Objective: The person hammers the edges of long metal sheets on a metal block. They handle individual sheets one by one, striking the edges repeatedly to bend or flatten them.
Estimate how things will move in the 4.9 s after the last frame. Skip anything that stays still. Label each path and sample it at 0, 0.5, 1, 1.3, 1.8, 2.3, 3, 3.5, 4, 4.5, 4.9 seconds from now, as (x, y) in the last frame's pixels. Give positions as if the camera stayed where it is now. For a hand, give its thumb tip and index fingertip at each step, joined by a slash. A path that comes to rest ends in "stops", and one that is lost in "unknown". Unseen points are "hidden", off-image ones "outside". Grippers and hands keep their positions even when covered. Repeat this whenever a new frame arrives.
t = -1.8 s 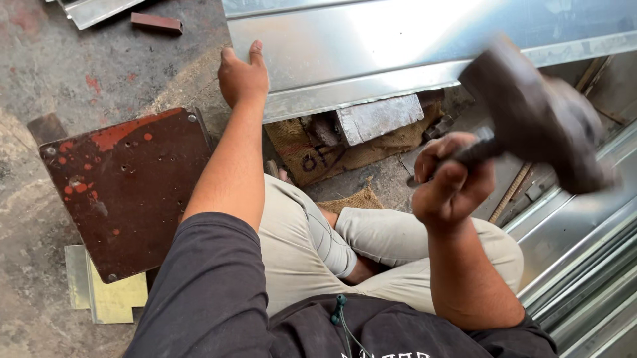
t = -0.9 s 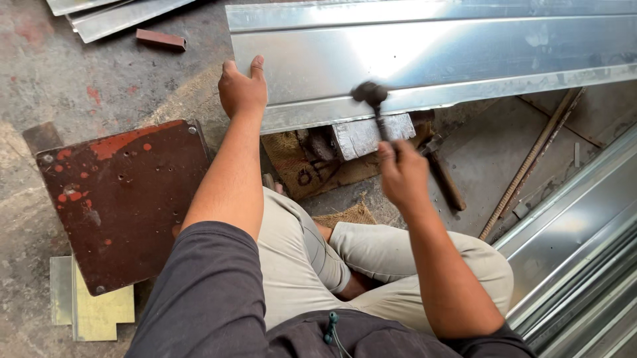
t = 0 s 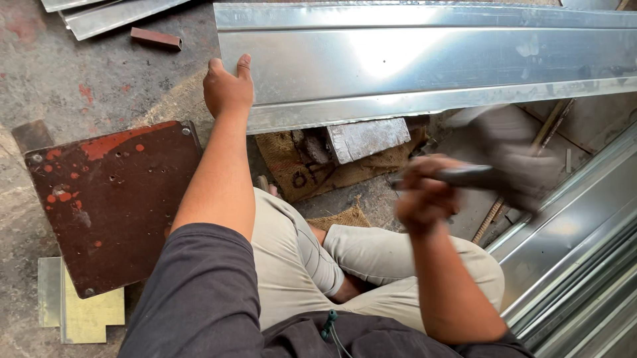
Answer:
ball-peen hammer with metal handle: (488, 176) (581, 156) (521, 110) (365, 135) (451, 161) (526, 198) (382, 139) (489, 173) (561, 181) (582, 140) (425, 113)
long galvanized metal sheet: (418, 60) (418, 60) (413, 65) (412, 64) (409, 61) (410, 69) (412, 73) (413, 71) (410, 69) stops
left hand: (247, 56)/(227, 69) (245, 54)/(227, 69) (238, 55)/(214, 64) (237, 55)/(215, 67) (232, 54)/(210, 67) (231, 61)/(212, 78) (231, 59)/(211, 74) (232, 59)/(213, 75) (230, 58)/(210, 75) (229, 58)/(211, 75) (223, 56)/(202, 68)
right hand: (415, 174)/(413, 162) (480, 181)/(467, 170) (473, 161)/(451, 161) (366, 157)/(374, 164) (389, 163)/(386, 157) (470, 199)/(455, 187) (387, 161)/(388, 165) (427, 171)/(421, 164) (475, 184)/(464, 177) (505, 174)/(486, 169) (419, 146)/(414, 163)

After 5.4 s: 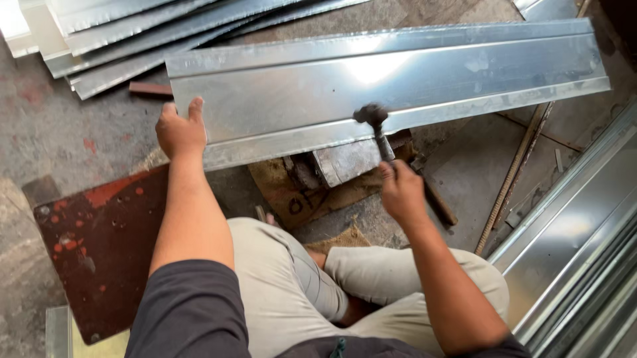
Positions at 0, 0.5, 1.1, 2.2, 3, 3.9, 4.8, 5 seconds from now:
ball-peen hammer with metal handle: (380, 137) (369, 150) (376, 153) (415, 150) (418, 122) (428, 253) (431, 278) (429, 277)
long galvanized metal sheet: (373, 85) (371, 80) (372, 82) (369, 82) (370, 85) (364, 121) (345, 131) (341, 137)
left hand: (199, 94)/(184, 109) (189, 90)/(173, 106) (192, 88)/(173, 105) (187, 84)/(172, 107) (186, 87)/(170, 105) (200, 128)/(181, 142) (166, 252)/(151, 266) (154, 272)/(142, 287)
right hand: (382, 162)/(384, 176) (376, 175)/(379, 176) (374, 176)/(380, 178) (398, 181)/(397, 174) (416, 163)/(411, 179) (426, 265)/(418, 278) (423, 282)/(422, 297) (421, 284)/(420, 299)

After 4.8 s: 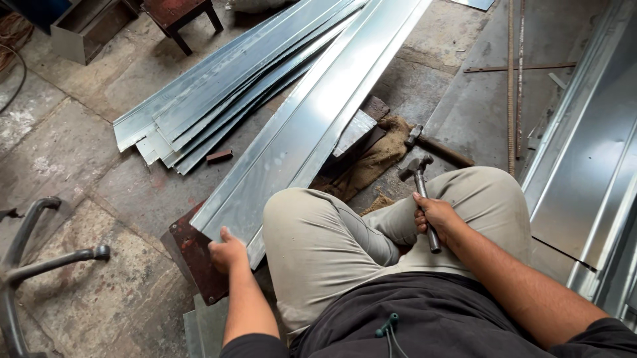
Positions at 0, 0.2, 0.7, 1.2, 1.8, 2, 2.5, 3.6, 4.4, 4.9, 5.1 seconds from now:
ball-peen hammer with metal handle: (420, 187) (416, 186) (412, 185) (399, 175) (396, 182) (396, 180) (396, 179) (379, 178) (430, 98) (442, 127) (443, 118)
long galvanized metal sheet: (318, 114) (317, 119) (321, 113) (308, 103) (308, 103) (308, 103) (308, 103) (301, 111) (292, 110) stops
left hand: (224, 227)/(219, 244) (219, 240)/(215, 258) (208, 236)/(188, 255) (422, 197)/(421, 191) (409, 162)/(402, 163) (403, 179)/(395, 183) (400, 184)/(400, 190) (259, 122)/(242, 140) (262, 111)/(245, 131) (257, 111)/(243, 126) (261, 115)/(247, 123)
right hand: (415, 193)/(421, 206) (413, 194)/(418, 207) (409, 191)/(412, 203) (395, 200)/(400, 211) (390, 185)/(395, 195) (393, 183)/(397, 192) (394, 184)/(398, 191) (377, 195)/(384, 204) (409, 108)/(414, 100) (407, 134)/(414, 127) (403, 129)/(410, 121)

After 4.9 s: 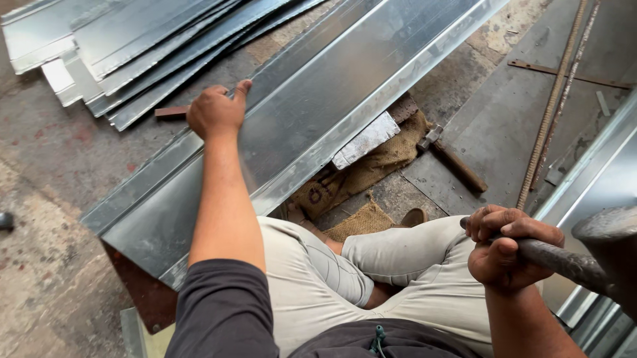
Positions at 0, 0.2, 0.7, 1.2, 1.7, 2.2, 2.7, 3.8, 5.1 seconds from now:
ball-peen hammer with metal handle: (577, 266) (592, 263) (394, 176) (544, 253) (567, 216) (545, 130) (415, 136) (383, 163) (423, 135)
long galvanized metal sheet: (314, 99) (312, 107) (308, 113) (305, 114) (306, 112) (301, 114) (301, 120) (295, 131) (286, 133)
left hand: (251, 80)/(227, 96) (255, 87)/(233, 93) (259, 76)/(239, 94) (258, 79)/(233, 98) (258, 87)/(232, 96) (256, 85)/(231, 100) (249, 87)/(222, 96) (251, 93)/(232, 89) (258, 93)/(229, 98)
right hand: (509, 247)/(516, 228) (507, 241)/(515, 220) (378, 196)/(389, 193) (437, 209)/(434, 196) (505, 223)/(494, 204) (485, 188)/(478, 165) (413, 177)/(418, 181) (392, 189)/(399, 190) (420, 176)/(425, 178)

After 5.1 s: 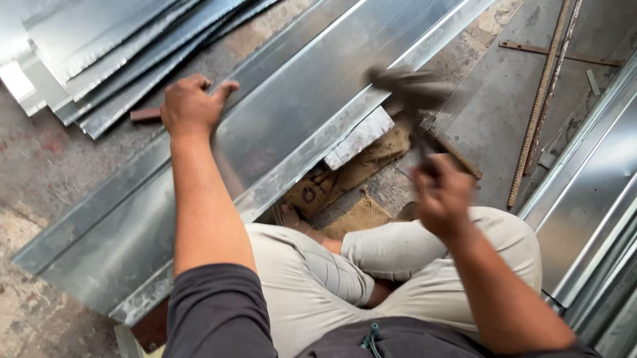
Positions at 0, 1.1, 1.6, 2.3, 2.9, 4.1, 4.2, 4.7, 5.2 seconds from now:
ball-peen hammer with metal handle: (415, 124) (381, 150) (373, 164) (387, 152) (385, 144) (398, 129) (467, 100) (398, 140) (382, 156)
long galvanized metal sheet: (274, 129) (263, 132) (262, 135) (252, 142) (238, 160) (221, 170) (222, 173) (213, 178) (210, 182)
left hand: (241, 87)/(211, 94) (227, 75)/(202, 99) (244, 93)/(218, 88) (237, 87)/(211, 96) (241, 87)/(213, 94) (239, 85)/(214, 95) (236, 82)/(212, 102) (228, 90)/(198, 115) (239, 84)/(216, 109)
right hand: (414, 166)/(418, 168) (392, 182)/(395, 185) (381, 188)/(391, 188) (397, 183)/(400, 185) (396, 176)/(400, 177) (405, 166)/(407, 173) (447, 154)/(440, 159) (404, 172)/(410, 179) (399, 177)/(405, 177)

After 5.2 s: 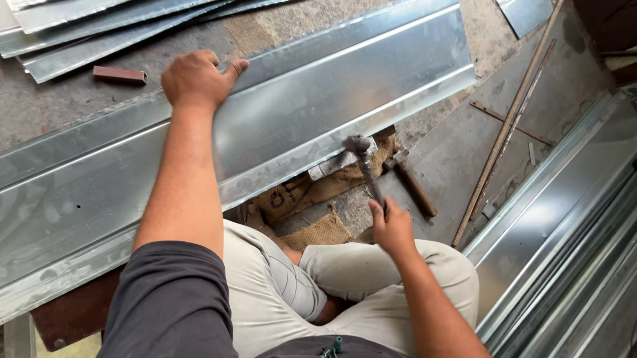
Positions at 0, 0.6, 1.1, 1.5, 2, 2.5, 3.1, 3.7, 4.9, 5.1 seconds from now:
ball-peen hammer with metal handle: (367, 174) (362, 186) (501, 253) (570, 213) (470, 149) (375, 168) (371, 164) (374, 169) (379, 167) (580, 232)
long galvanized metal sheet: (187, 156) (170, 159) (162, 162) (157, 171) (149, 178) (141, 184) (138, 189) (130, 188) (115, 204) (107, 198)
left hand: (248, 65)/(216, 83) (240, 74)/(207, 77) (231, 69)/(199, 88) (236, 67)/(204, 71) (244, 61)/(215, 64) (236, 62)/(211, 61) (234, 68)/(210, 69) (230, 60)/(204, 68) (235, 60)/(204, 81) (220, 69)/(191, 84)
right hand: (380, 197)/(384, 199) (367, 214)/(374, 222) (431, 223)/(425, 211) (527, 227)/(512, 210) (426, 196)/(427, 190) (380, 204)/(385, 206) (377, 198)/(381, 199) (376, 204)/(379, 206) (384, 202)/(385, 208) (541, 243)/(532, 218)

